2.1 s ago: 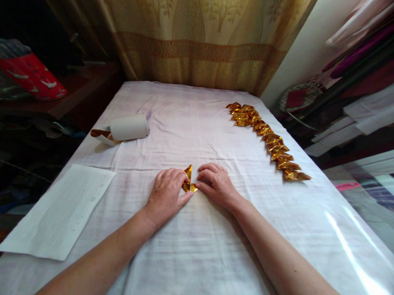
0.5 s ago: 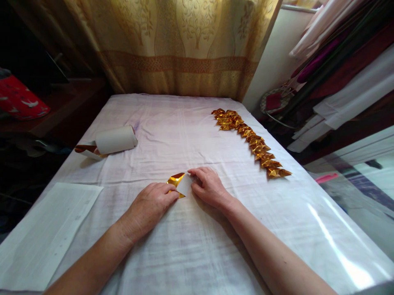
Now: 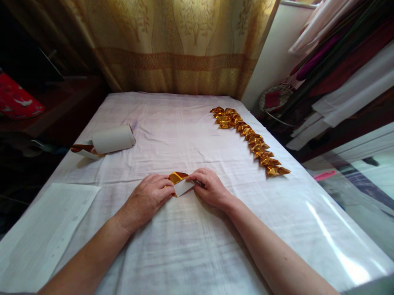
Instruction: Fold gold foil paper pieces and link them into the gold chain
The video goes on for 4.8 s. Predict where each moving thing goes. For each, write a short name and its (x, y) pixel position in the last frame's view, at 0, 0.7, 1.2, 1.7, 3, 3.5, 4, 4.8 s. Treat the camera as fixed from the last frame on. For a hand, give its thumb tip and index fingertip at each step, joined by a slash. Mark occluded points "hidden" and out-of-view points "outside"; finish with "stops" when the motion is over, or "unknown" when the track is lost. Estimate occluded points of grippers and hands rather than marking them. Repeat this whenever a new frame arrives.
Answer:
left hand: (173, 194)/(176, 195) (177, 201)/(181, 194) (177, 201)/(186, 191) (176, 200)/(185, 187) (175, 201)/(185, 190) (176, 201)/(185, 191) (176, 202)/(182, 194) (162, 193)/(169, 189)
right hand: (196, 184)/(186, 182) (189, 184)/(187, 184) (186, 182)/(187, 183) (194, 181)/(191, 182) (190, 189)/(183, 185) (193, 190)/(185, 186) (193, 187)/(187, 184) (185, 190)/(180, 187)

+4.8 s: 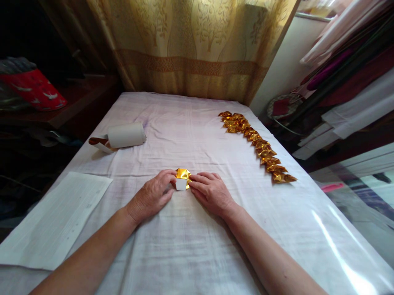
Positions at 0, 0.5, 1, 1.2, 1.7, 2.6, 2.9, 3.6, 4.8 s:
left hand: (170, 189)/(177, 186) (174, 186)/(176, 180) (177, 183)/(174, 181) (175, 181)/(174, 180) (172, 182)/(173, 184) (172, 180)/(175, 175) (173, 181)/(179, 176) (172, 180)/(178, 174) (173, 191)/(178, 176)
right hand: (192, 189)/(186, 185) (191, 189)/(185, 182) (188, 189)/(186, 180) (187, 187)/(187, 182) (191, 183)/(187, 184) (191, 179)/(188, 176) (190, 179)/(186, 172) (190, 197)/(187, 178) (188, 203)/(188, 183)

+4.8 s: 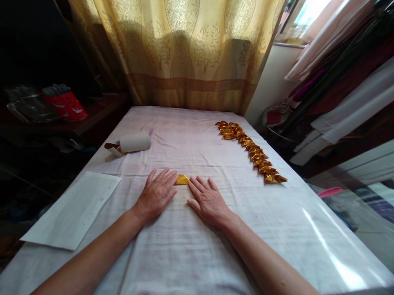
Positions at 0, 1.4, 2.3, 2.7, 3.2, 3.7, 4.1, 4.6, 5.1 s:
folded gold foil piece: (182, 179) (181, 181) (185, 154) (184, 153) (185, 152) (184, 153) stops
left hand: (174, 189)/(178, 176) (174, 184)/(176, 181) (177, 154)/(179, 154) (176, 154)/(177, 153) (176, 154)/(176, 156) (175, 153)/(175, 155) (174, 155)/(176, 158) stops
right hand: (187, 200)/(187, 183) (191, 186)/(188, 183) (193, 156)/(190, 155) (193, 155)/(189, 154) (193, 156)/(191, 152) (192, 156)/(188, 156) (192, 156)/(188, 157) stops

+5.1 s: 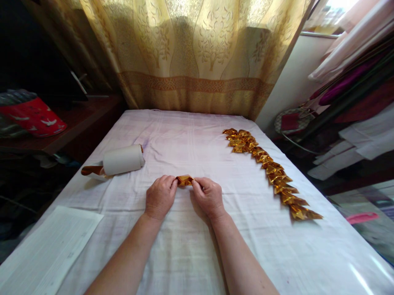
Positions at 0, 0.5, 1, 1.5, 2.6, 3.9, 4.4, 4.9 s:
folded gold foil piece: (184, 181) (187, 181) (217, 163) (246, 157) stops
gold foil sheet with white back: hidden hidden hidden hidden hidden (132, 158) (185, 184) (188, 187)
left hand: (175, 181)/(175, 184) (176, 180)/(177, 182) (174, 180)/(175, 184) (174, 180)/(175, 183) (143, 165)/(132, 155) (143, 164)/(139, 151) (184, 189)/(185, 176) (188, 198)/(186, 179)
right hand: (195, 181)/(189, 183) (198, 180)/(195, 182) (228, 167)/(224, 164) (253, 159)/(254, 154) (234, 172)/(231, 169) (233, 171)/(230, 169) (232, 171)/(229, 169) (226, 172)/(222, 168)

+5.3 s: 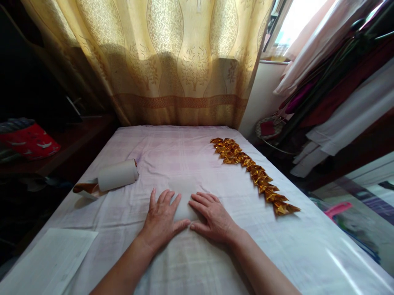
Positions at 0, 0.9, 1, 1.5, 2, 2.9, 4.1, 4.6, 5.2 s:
gold foil sheet with white back: (184, 197) (187, 210) (188, 217) (185, 212) (186, 213) (184, 215) (183, 213) stops
left hand: (188, 218)/(181, 196) (180, 213)/(183, 214) (179, 211)/(182, 208) (175, 205)/(176, 197) (176, 208)/(176, 197) (174, 203)/(173, 207) (173, 204)/(174, 206) (177, 212)/(174, 207) (180, 216)/(175, 208)
right hand: (191, 225)/(188, 204) (198, 211)/(193, 215) (197, 211)/(194, 215) (195, 203)/(193, 198) (197, 205)/(195, 202) (194, 203)/(194, 208) (194, 203)/(192, 205) (192, 204)/(188, 209) (187, 214)/(188, 211)

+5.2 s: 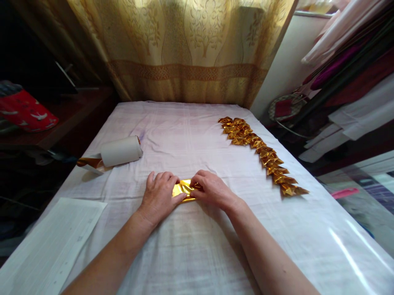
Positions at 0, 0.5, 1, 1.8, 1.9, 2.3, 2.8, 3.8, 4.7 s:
left hand: (184, 192)/(179, 186) (185, 195)/(180, 186) (184, 196)/(179, 186) (180, 198)/(179, 186) (177, 199)/(179, 186) (174, 199)/(178, 186) (174, 199)/(178, 185) (174, 200)/(180, 185) (180, 220)/(183, 196)
right hand: (191, 191)/(192, 189) (190, 196)/(191, 189) (204, 195)/(197, 189) (206, 195)/(196, 190) (206, 196)/(196, 190) (199, 192)/(193, 182) (182, 227)/(181, 200) (195, 196)/(195, 180) (198, 196)/(197, 179)

